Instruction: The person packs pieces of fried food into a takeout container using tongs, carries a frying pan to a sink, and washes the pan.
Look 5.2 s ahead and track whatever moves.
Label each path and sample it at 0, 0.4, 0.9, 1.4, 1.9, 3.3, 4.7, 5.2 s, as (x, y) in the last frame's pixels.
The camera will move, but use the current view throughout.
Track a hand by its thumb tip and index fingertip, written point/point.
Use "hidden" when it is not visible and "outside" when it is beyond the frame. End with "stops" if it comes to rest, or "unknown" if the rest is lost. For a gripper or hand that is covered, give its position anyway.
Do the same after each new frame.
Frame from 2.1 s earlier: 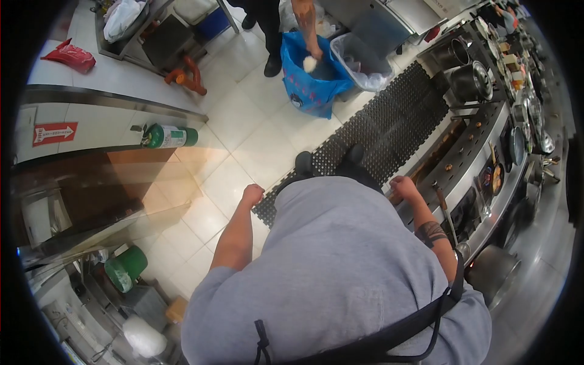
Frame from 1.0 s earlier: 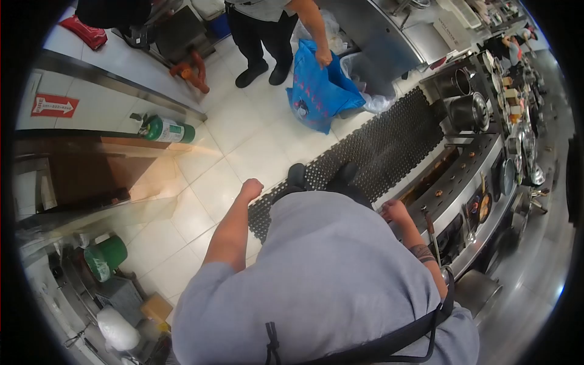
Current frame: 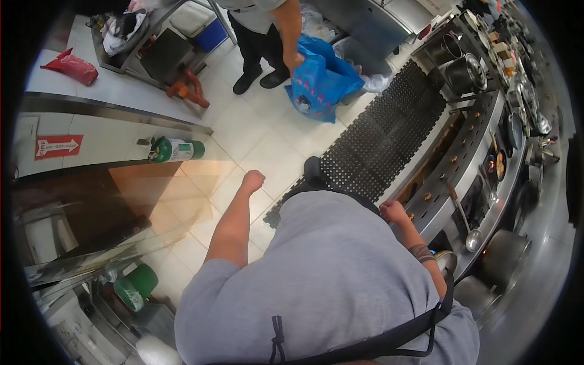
left hand: (263, 179)/(263, 182) (250, 211)/(250, 213) (206, 233)/(206, 234) (174, 245)/(173, 248) (183, 243)/(184, 245) (257, 212)/(257, 211) (475, 129)/(471, 133) (484, 87)/(479, 89)
right hand: (382, 205)/(381, 207) (362, 230)/(360, 232) (313, 283)/(311, 285) (239, 278)/(241, 278) (273, 303)/(274, 301) (345, 271)/(341, 278) (499, 140)/(497, 138) (505, 140)/(503, 141)

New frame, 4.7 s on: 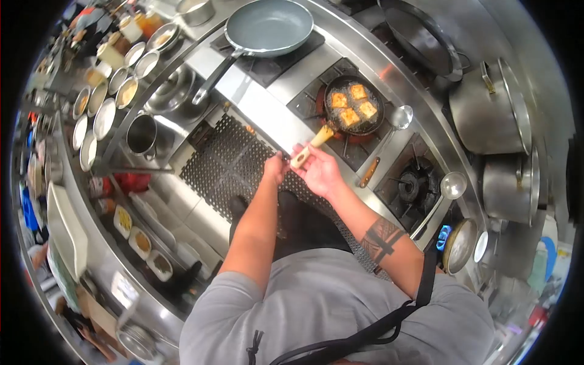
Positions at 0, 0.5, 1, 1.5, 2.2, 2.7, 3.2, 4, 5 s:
small black frying pan with wooden handle: (353, 106) (369, 102) (392, 68) (435, 57) (442, 41) (449, 39) (461, 15) (464, 20) (450, 35)
round wire mesh strainer: hidden hidden outside outside outside outside (439, 3) (442, 23) outside
left hand: (280, 148)/(288, 153) (200, 180)/(207, 178) (205, 36)/(215, 42) outside outside outside outside (402, 3)/(408, 4) outside
right hand: (314, 145)/(308, 144) (321, 145)/(323, 153) (341, 91)/(339, 104) (411, 68)/(410, 79) (431, 49)/(433, 58) (439, 41)/(440, 50) (463, 26)/(467, 39) (481, 46)/(489, 56) (433, 41)/(437, 53)

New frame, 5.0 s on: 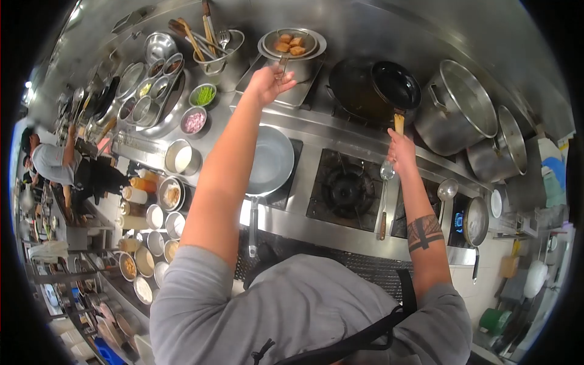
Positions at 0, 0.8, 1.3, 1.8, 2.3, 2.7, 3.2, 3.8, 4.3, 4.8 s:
small black frying pan with wooden handle: (396, 87) (349, 191) (350, 201) (284, 280) (266, 228) hidden hidden hidden hidden hidden
left hand: (281, 71)/(284, 72) (304, 311)/(308, 312) (306, 350)/(310, 350) (323, 331)/(327, 332) (306, 320)/(308, 320) (298, 319)/(300, 319) (287, 338)/(289, 338) (289, 332)/(286, 330) (294, 326)/(294, 326) (302, 339)/(305, 338)
right hand: (390, 129)/(396, 139) (356, 236)/(361, 237) (340, 235)/(344, 236) (327, 303)/(330, 302) (279, 242)/(280, 244) (288, 265)/(291, 264) (323, 291)/(327, 285) (376, 287)/(380, 289) (380, 294)/(383, 293) (302, 294)/(305, 292)

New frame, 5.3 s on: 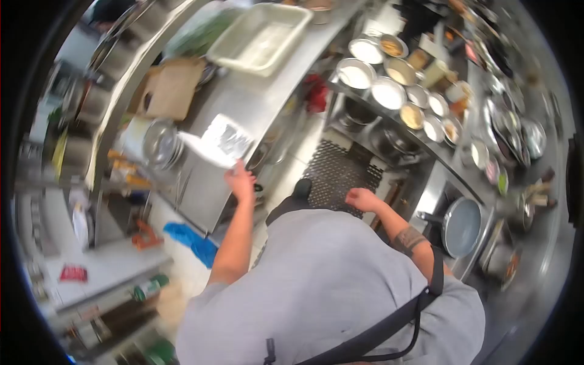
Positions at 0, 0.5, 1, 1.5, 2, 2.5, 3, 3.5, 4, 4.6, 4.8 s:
white foil-lined takeout box: (226, 142) (220, 134) (220, 134) (220, 134) (222, 140) (243, 143) (368, 135) (396, 156) (432, 159) (463, 168) (460, 169)
metal tongs: (183, 187) (182, 180) (210, 153) (334, 124) (332, 145) (366, 148) (429, 175) (437, 160) (522, 261) (520, 271) (518, 270)
left hand: (241, 160)/(241, 167) (185, 189)/(174, 185) (215, 174)/(205, 161) (247, 168)/(247, 172) (212, 160)/(216, 169) (216, 150)/(215, 158) (339, 125)/(333, 127) (368, 141)/(366, 141) (426, 130)/(426, 131) (468, 149)/(466, 151) (468, 151)/(465, 153)
right hand: (348, 201)/(350, 200) (319, 182)/(322, 182) (252, 167)/(251, 157) (323, 127)/(315, 138) (323, 152)/(325, 162) (364, 166)/(371, 158) (417, 181)/(416, 181) (427, 167)/(442, 170) (515, 264)/(519, 267) (519, 282)/(518, 282) (518, 279)/(519, 280)

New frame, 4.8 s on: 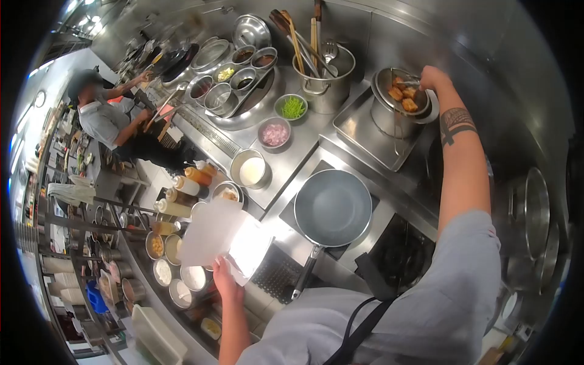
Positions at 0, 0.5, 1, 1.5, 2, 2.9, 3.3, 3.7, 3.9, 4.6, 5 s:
white foil-lined takeout box: (246, 248) (261, 237) (250, 232) (206, 289) (188, 322) (187, 318) (190, 320) (192, 321) (193, 321) (192, 320) (208, 300)
metal tongs: (412, 82) (409, 78) (407, 71) (218, 282) (210, 316) (209, 308) (207, 322) (217, 327) (210, 325) (205, 322) (218, 290)
golden fried square piece: (399, 83) (400, 81) (376, 49) (201, 277) (196, 313) (196, 310) (187, 318) (208, 309) (209, 310) (189, 317) (211, 291)
left hand: (219, 258)/(225, 253) (231, 249)/(236, 245) (221, 243)/(227, 235) (193, 288)/(198, 280) (182, 319)/(182, 310) (181, 314)/(186, 309) (182, 315)/(186, 305) (184, 316)/(191, 310) (184, 316)/(191, 309) (186, 313)/(194, 309) (192, 303)/(196, 293)
right hand: (425, 86)/(426, 80) (422, 81)/(424, 76) (411, 74)/(410, 63) (232, 298)/(230, 278) (223, 327)/(215, 311) (222, 317)/(221, 310) (213, 326)/(220, 329) (222, 332)/(232, 334) (223, 339)/(218, 325) (218, 331)/(217, 325) (237, 310)/(241, 291)

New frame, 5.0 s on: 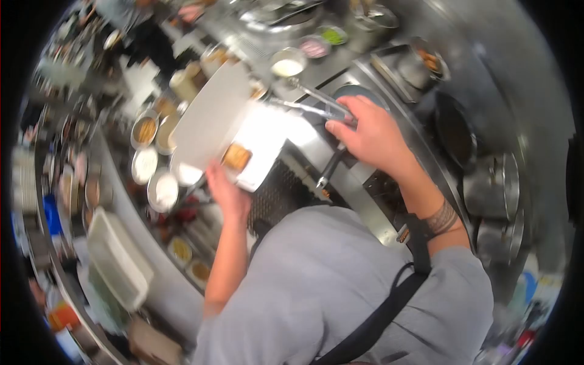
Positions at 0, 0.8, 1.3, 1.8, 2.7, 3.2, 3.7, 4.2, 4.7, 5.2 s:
white foil-lined takeout box: (255, 146) (293, 108) (293, 103) (244, 117) (246, 115) (290, 104) (311, 96) (298, 100) (278, 134) (286, 131)
metal tongs: (315, 102) (436, 67) (437, 48) (270, 129) (275, 118) (448, 59) (433, 55) (427, 32) (300, 106) (426, 31)
golden fried square piece: (237, 157) (279, 115) (273, 113) (225, 129) (220, 128) (270, 106) (293, 94) (273, 101) (252, 135) (259, 130)
golden fried square piece: hidden (435, 62) (422, 31) (243, 134) (243, 136) (286, 122) (307, 110) (289, 117) (267, 153) (273, 149)
golden fried square piece: hidden (437, 55) hidden hidden hidden hidden (432, 55) (408, 20) (280, 118) (283, 120)
left hand: (215, 162)/(220, 154) (261, 107)/(264, 106) (249, 110)/(260, 102) (202, 135)/(208, 121) (198, 136)/(213, 118) (248, 102)/(264, 94) (275, 87)/(286, 82) (250, 94)/(268, 90) (228, 127)/(246, 119) (237, 124)/(254, 117)
right hand: (339, 124)/(348, 103) (446, 74)/(447, 74) (444, 57)/(448, 57) (297, 131)/(306, 120) (298, 130)/(308, 114) (457, 68)/(461, 71) (441, 62)/(444, 62) (439, 40)/(440, 34) (328, 101)/(322, 89) (447, 48)/(450, 40)

